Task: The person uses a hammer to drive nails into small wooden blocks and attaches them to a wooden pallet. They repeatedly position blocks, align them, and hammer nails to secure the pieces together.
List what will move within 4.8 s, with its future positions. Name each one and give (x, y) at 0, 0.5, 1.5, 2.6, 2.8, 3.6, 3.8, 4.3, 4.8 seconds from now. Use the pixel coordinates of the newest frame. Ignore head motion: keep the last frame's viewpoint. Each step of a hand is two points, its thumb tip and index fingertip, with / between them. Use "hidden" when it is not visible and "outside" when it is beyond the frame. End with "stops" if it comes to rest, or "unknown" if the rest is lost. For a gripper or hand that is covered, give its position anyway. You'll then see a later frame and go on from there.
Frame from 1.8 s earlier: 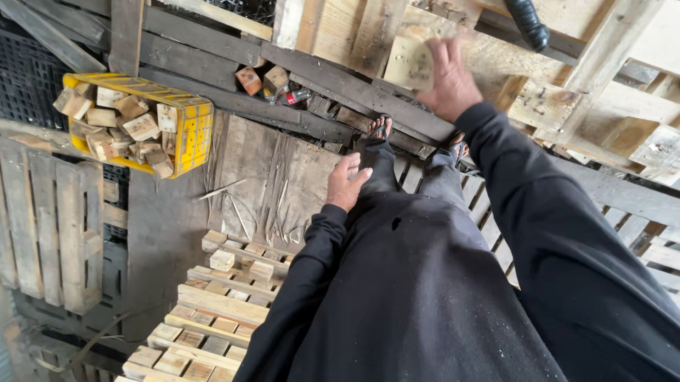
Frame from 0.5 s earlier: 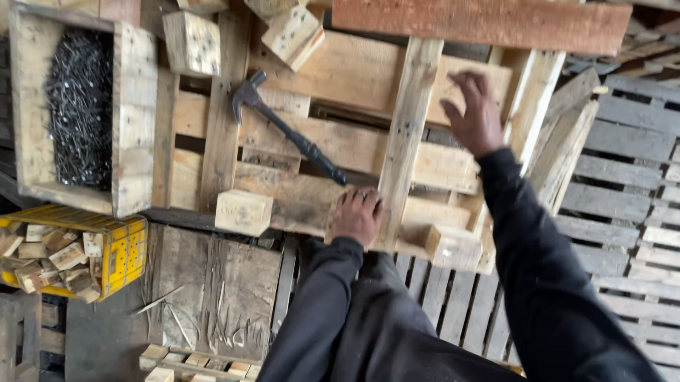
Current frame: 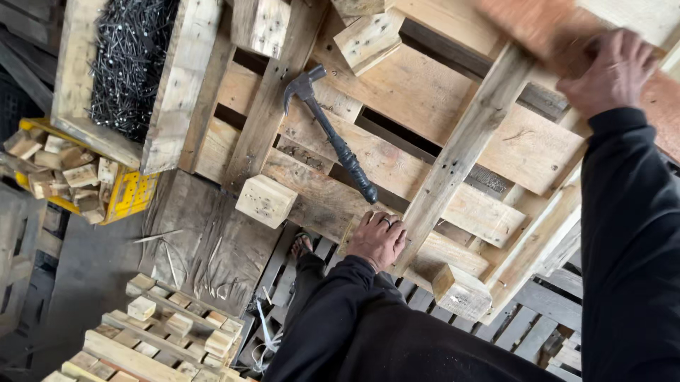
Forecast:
knotted plank with one grey face: hidden hidden hidden hidden (539, 259) (558, 261) (566, 268) (564, 273) (588, 272)
weathered plank with dark stains: hidden hidden hidden hidden hidden hidden hidden (558, 267) (589, 267)
left hand: (404, 233)/(401, 226) (405, 231)/(401, 225) (378, 232)/(379, 227) (542, 310)/(520, 303) (548, 269)/(520, 262) (548, 269)/(549, 279) (554, 272)/(550, 283) (605, 279)/(565, 263) (625, 290)/(588, 275)
right hand: (565, 77)/(599, 30) (433, 154)/(430, 144) outside (540, 311)/(533, 308) (557, 281)/(561, 279) (553, 278)/(559, 266) (574, 282)/(571, 264) (575, 275)/(559, 256) (604, 285)/(575, 265)

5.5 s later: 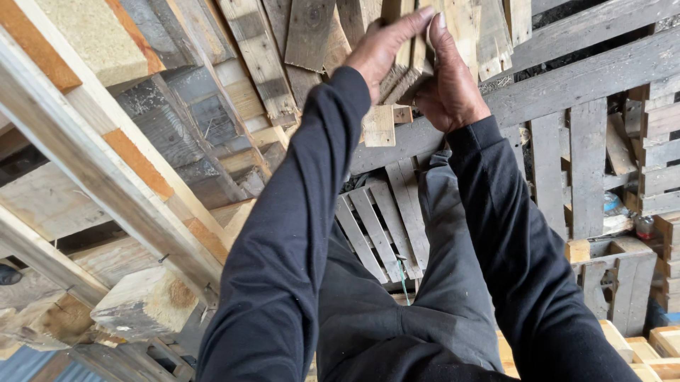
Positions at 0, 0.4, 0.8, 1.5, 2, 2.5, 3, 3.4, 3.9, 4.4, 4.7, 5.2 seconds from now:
knotted plank with one grey face: (416, 42) (413, 62) (470, 60) (460, 78) (397, 102) (366, 44) (409, 45) outside outside (6, 170) outside (40, 323)
weathered plank with dark stains: (395, 58) (388, 59) (432, 66) (401, 87) (375, 104) (328, 39) (342, 63) outside outside outside stops
left hand: outside (393, 65)/(389, 61) (444, 146)/(416, 123) (346, 33)/outside (381, 127)/(392, 119) (359, 48)/(365, 44) (411, 191)/(382, 127) outside/(149, 199) (60, 179)/(79, 154) outside outside (82, 340)/(8, 327)
right hand: (440, 10)/(408, 17) (388, 80)/(413, 66) (461, 125)/(443, 112) (433, 158)/(427, 148) (392, 117)/(397, 102) (378, 76)/(374, 71) (386, 204)/(407, 146) (211, 354)/(221, 153) (54, 58)/outside (114, 56)/(156, 51) (118, 138)/(147, 145) (160, 312)/(181, 261)

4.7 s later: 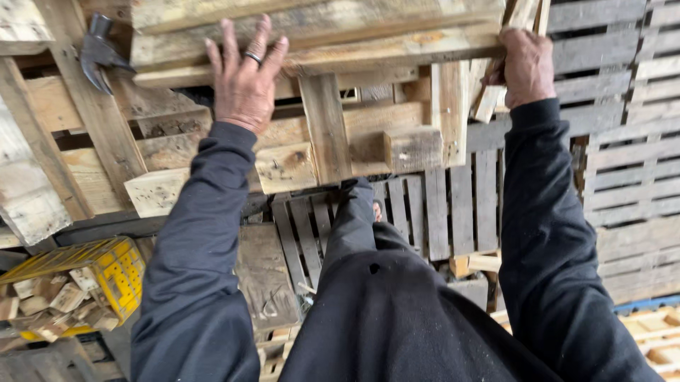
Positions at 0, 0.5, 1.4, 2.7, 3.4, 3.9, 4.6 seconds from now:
knotted plank with one grey face: (324, 62) (287, 176) (297, 177) (301, 154) (301, 152) (293, 177) (306, 173)
left hand: (264, 68)/(284, 44) (274, 214)/(242, 178) (393, 174)/(401, 119) (366, 190)/(327, 172) (204, 162)/(213, 167) (194, 186)/(210, 185) (261, 208)/(226, 159)
right hand: (511, 29)/(496, 43) (431, 158)/(439, 132) (410, 170)/(419, 126) (438, 150)/(443, 108) (465, 129)/(464, 111) (465, 137)/(474, 132) (444, 134)/(449, 135)

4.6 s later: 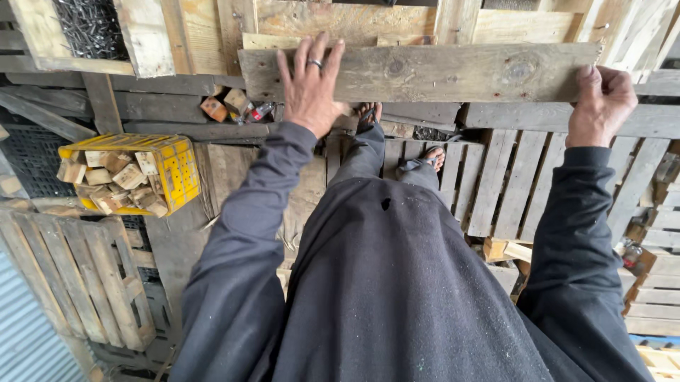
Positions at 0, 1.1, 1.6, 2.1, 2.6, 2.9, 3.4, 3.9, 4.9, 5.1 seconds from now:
knotted plank with one grey face: (420, 73) (398, 78) (399, 82) (401, 83) (396, 76) (392, 68) (396, 44) stops
left hand: (349, 113)/(335, 41) (516, 125)/(548, 36) (509, 118)/(548, 45) (509, 122)/(549, 47) (509, 116)/(549, 42) (521, 124)/(558, 21) (455, 145)/(451, 134) (258, 59)/(246, 48) (84, 18)/(70, 6) outside
right hand: (588, 65)/(592, 68) (519, 116)/(564, 70) (507, 116)/(538, 68) (509, 113)/(535, 68) (508, 107)/(544, 65) (516, 111)/(564, 49) (462, 174)/(456, 161) (356, 87)/(345, 79) (101, 1)/outside (119, 11)/outside

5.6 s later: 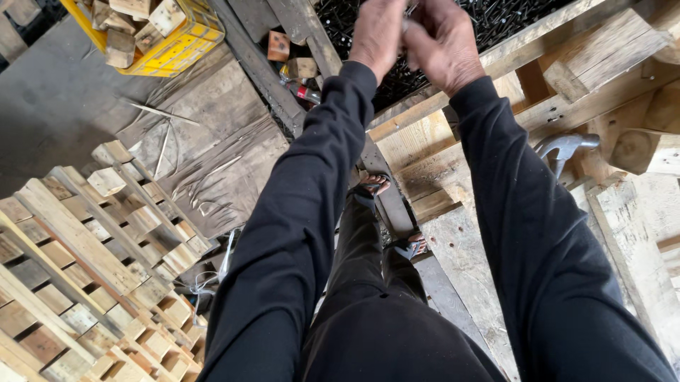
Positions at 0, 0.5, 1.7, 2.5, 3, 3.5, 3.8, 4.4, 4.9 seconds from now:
claw hammer with black handle: (562, 153) (562, 153) (562, 153) (562, 153) (562, 153) (562, 153) (562, 153) (562, 153) (521, 190)
handful of nails: hidden (348, 39) (353, 45) (383, 44) (358, 50) (434, 85) (533, 198) (527, 304) (505, 292)
left hand: outside/(415, 18) (328, 2)/(345, 3) outside/(354, 15) (385, 5)/(391, 23) (342, 10)/(360, 23) (422, 28)/(455, 55) (542, 145)/(538, 172) (527, 304)/(520, 302) (517, 301)/(507, 295)
right hand: (413, 31)/(408, 13) (384, 66)/(391, 46) (397, 59)/(407, 58) (410, 15)/(412, 18) (388, 78)/(389, 70) (440, 59)/(437, 51) (558, 187)/(571, 168) (554, 302)/(558, 278) (499, 243)/(518, 240)

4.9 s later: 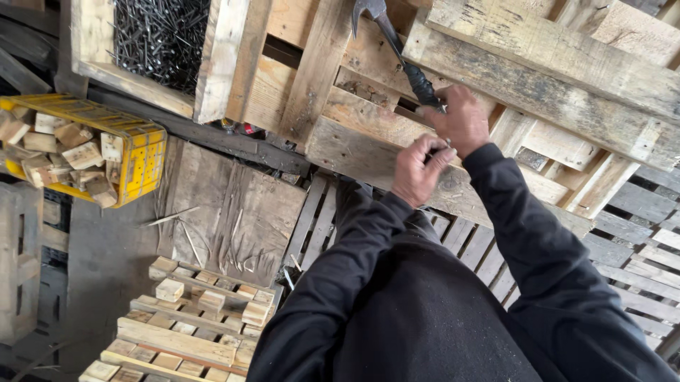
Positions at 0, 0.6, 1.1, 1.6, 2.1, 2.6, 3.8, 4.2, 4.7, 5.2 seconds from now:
claw hammer with black handle: (402, 55) (402, 63) (464, 272) (484, 287) (481, 275) (505, 288) (495, 293) (553, 325) outside outside
knotted plank with one grey face: (448, 183) (448, 183) (448, 183) (458, 208) (447, 203) (429, 189) (429, 178) (421, 176) (424, 185) (431, 189)
handful of nails: (438, 151) (433, 151) (428, 143) (518, 215) (523, 227) hidden hidden hidden hidden hidden
left hand: (451, 151)/(444, 153) (444, 152)/(436, 151) (451, 146)/(445, 143) (525, 224)/(523, 219) (531, 235)/(532, 229) (530, 241)/(534, 236) (486, 229)/(514, 176) (491, 234)/(517, 183) (508, 217)/(515, 207) (523, 220)/(527, 216)
right hand: (421, 114)/(438, 99) (431, 122)/(434, 96) (457, 320)/(463, 311) (462, 325)/(466, 317) (459, 302)/(453, 304) (473, 310)/(466, 308) (471, 320)/(463, 314) (513, 346)/(501, 341) outside outside

